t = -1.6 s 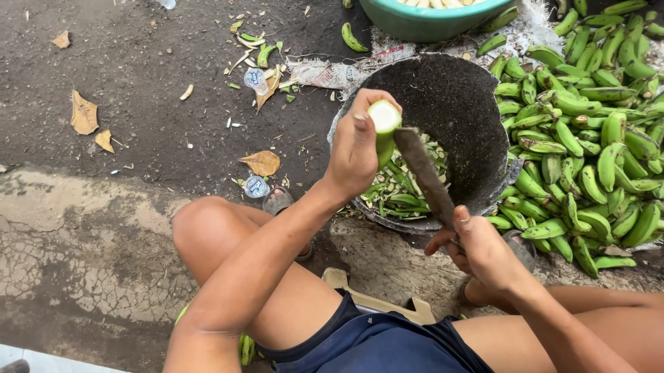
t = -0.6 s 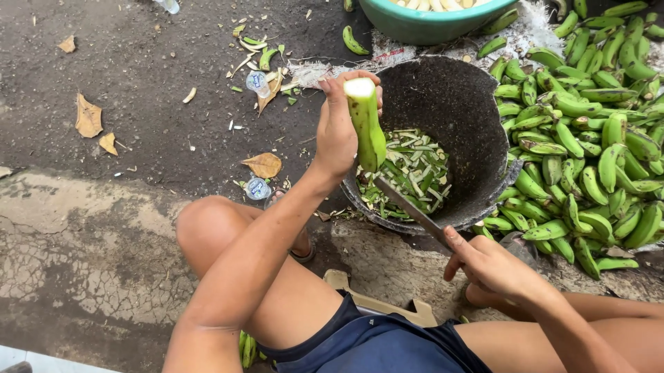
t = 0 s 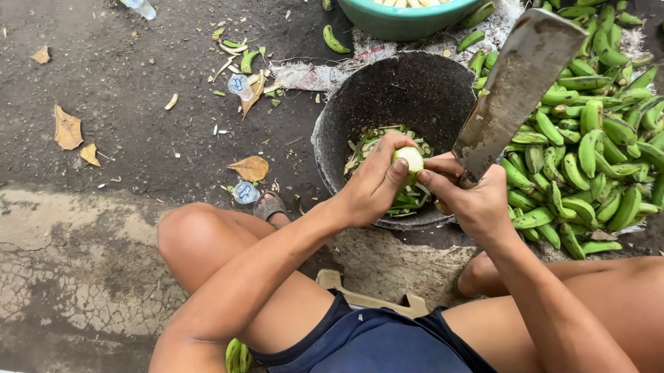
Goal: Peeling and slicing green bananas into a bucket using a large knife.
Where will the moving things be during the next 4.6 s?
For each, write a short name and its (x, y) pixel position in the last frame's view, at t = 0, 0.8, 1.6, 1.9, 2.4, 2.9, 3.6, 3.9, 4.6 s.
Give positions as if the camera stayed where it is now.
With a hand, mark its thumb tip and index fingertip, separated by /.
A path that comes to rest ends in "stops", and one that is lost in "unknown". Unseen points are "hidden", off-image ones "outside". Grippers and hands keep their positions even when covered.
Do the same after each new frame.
large knife: (510, 104) (564, 109) (502, 85) (490, 84) (487, 84) (534, 78) (485, 91) (471, 91) (503, 78)
green banana: (408, 166) (378, 144) (399, 165) (404, 167) (402, 173) (348, 143) (401, 161) (403, 162) (371, 158)
left hand: (399, 162)/(416, 150) (370, 129)/(387, 113) (392, 161)/(406, 152) (400, 160)/(410, 154) (383, 147)/(408, 150) (301, 96)/(348, 96) (401, 156)/(412, 154) (402, 156)/(413, 155) (340, 115)/(382, 128)
right hand: (418, 172)/(420, 162) (479, 143)/(468, 149) (407, 173)/(417, 162) (407, 173)/(417, 166) (413, 164)/(421, 167) (460, 134)/(462, 134) (400, 172)/(415, 163) (403, 173)/(414, 169) (435, 140)/(437, 149)

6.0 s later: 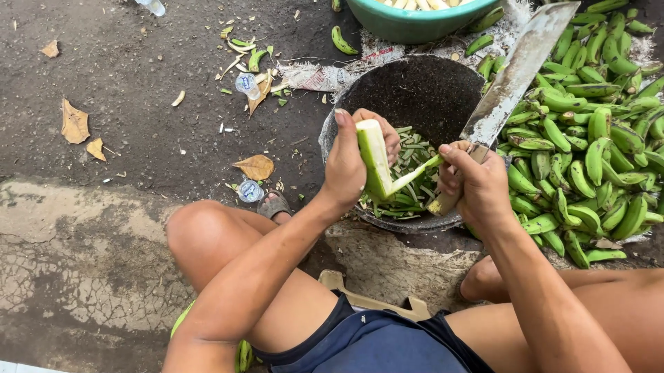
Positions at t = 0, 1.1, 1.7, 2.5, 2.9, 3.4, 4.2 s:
large knife: (508, 91) (449, 100) (498, 84) (475, 103) (444, 112) (503, 89) (448, 113)
green banana: (373, 159) (407, 167) (389, 159) (412, 168) (412, 166) (370, 159) (408, 165)
left hand: (335, 114)/(386, 132) (398, 154)/(416, 165) (363, 128)/(402, 141) (399, 150)/(419, 164) (392, 152)/(412, 167) (344, 110)/(370, 116) (392, 154)/(414, 174)
right hand: (442, 149)/(446, 155) (402, 177)/(415, 171) (435, 141)/(436, 154) (411, 175)/(424, 165) (416, 172)/(423, 177) (452, 151)/(458, 149) (405, 175)/(415, 181)

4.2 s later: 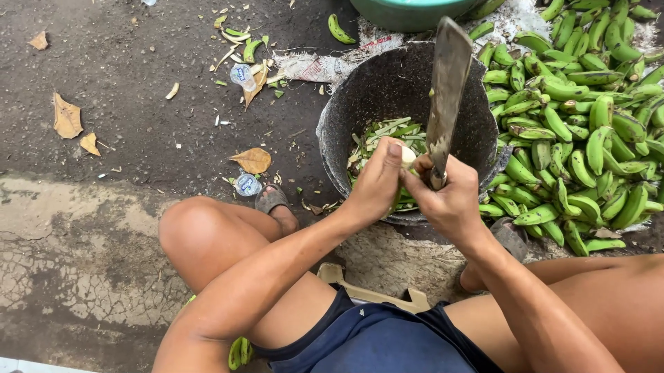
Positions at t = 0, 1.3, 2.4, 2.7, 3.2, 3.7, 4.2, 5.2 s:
large knife: (446, 104) (359, 192) (405, 116) (572, 20) (544, 145) (532, 158) (573, 91) (387, 188)
green banana: (406, 157) (356, 137) (402, 205) hidden hidden hidden hidden hidden
green banana: hidden hidden hidden hidden hidden hidden (523, 118) (401, 180)
left hand: (389, 147)/(411, 166) (303, 100)/(344, 108) (378, 140)/(371, 140) (362, 125)/(358, 121) (409, 188)/(401, 181) (405, 192)/(396, 183) (415, 166)/(407, 151) (406, 201)/(403, 183)
right hand: (402, 168)/(413, 174) (391, 213)/(415, 215) (405, 180)/(415, 187) (502, 27)/(514, 27) (511, 171)/(516, 178) (511, 192)/(528, 195) (526, 137)/(546, 127) (418, 207)/(439, 230)

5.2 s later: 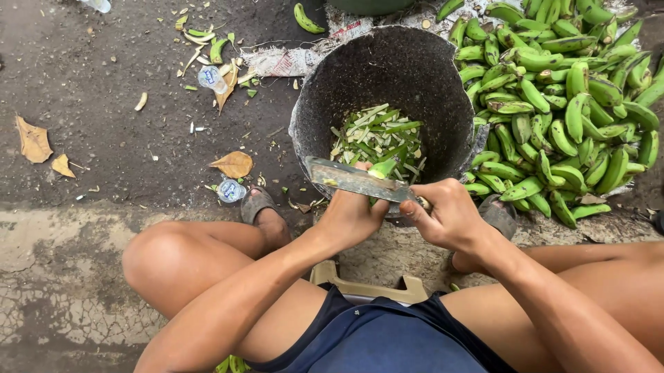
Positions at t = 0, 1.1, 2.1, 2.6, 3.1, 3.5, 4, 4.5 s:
large knife: (366, 183) (436, 104) (379, 152) (363, 161) (397, 120) (407, 130) (389, 175) (382, 160)
green banana: (380, 173) (376, 199) (361, 165) (365, 177) (355, 175) (340, 141) (318, 138) (321, 138)
left hand: (387, 194)/(383, 175) (395, 215)/(391, 196) (372, 168)/(375, 145) (373, 183)/(380, 163) (350, 139)/(368, 147) (341, 130)/(349, 125) (336, 149)/(330, 125) (334, 141)/(338, 123)
right hand: (399, 200)/(424, 221) (412, 154)/(395, 177) (415, 179)/(389, 189) (401, 180)/(415, 205) (428, 151)/(393, 200) (439, 162)/(397, 213) (418, 203)/(392, 234) (417, 184)/(399, 212)

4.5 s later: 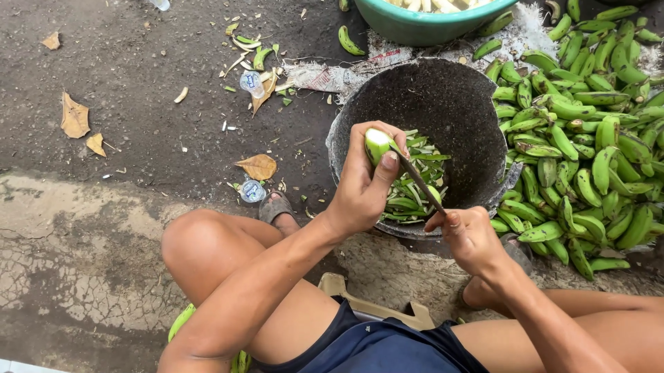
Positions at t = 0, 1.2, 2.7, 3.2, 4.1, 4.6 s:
large knife: (418, 181) (443, 140) (424, 189) (428, 178) (491, 130) (488, 107)
green banana: (379, 150) (426, 163) (384, 143) (389, 142) (410, 159) (426, 170)
left hand: (393, 154)/(396, 138) (433, 152)/(433, 132) (402, 152)/(391, 127) (405, 147)/(409, 134) (418, 150)/(405, 111) (429, 191)/(428, 142)
right hand: (452, 209)/(427, 234) (417, 190)/(429, 163) (452, 216)/(416, 244) (464, 202)/(436, 222) (441, 197)/(438, 205) (442, 179)/(440, 188)

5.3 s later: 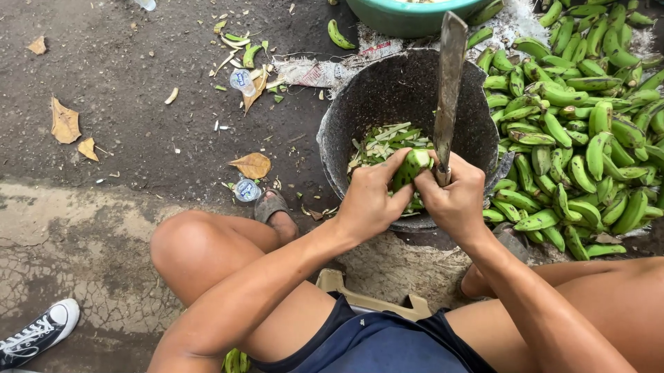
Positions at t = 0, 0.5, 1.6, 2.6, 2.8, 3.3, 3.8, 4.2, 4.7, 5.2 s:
large knife: (448, 98) (456, 92) (441, 92) (393, 188) (392, 191) (392, 187) (387, 182) (393, 183) (396, 169) (400, 169)
green banana: (412, 169) (408, 161) (373, 127) (337, 131) (341, 128) (347, 133) (354, 136) (362, 143) (369, 148) (374, 155)
left hand: (412, 183)/(411, 151) (406, 172)/(401, 137) (361, 118)/(375, 105) (302, 112)/(342, 107) (312, 106)/(352, 110) (318, 110)/(356, 113) (321, 115)/(361, 115) (334, 117)/(373, 118) (349, 107)/(390, 116) (354, 111)/(398, 126)
right hand: (424, 168)/(418, 175) (425, 159)/(425, 173) (441, 147)/(452, 163) (429, 215)/(414, 243) (424, 220)/(438, 249) (419, 210)/(421, 243) (413, 211)/(402, 253) (415, 210)/(392, 227) (424, 202)/(399, 230) (427, 201)/(406, 222)

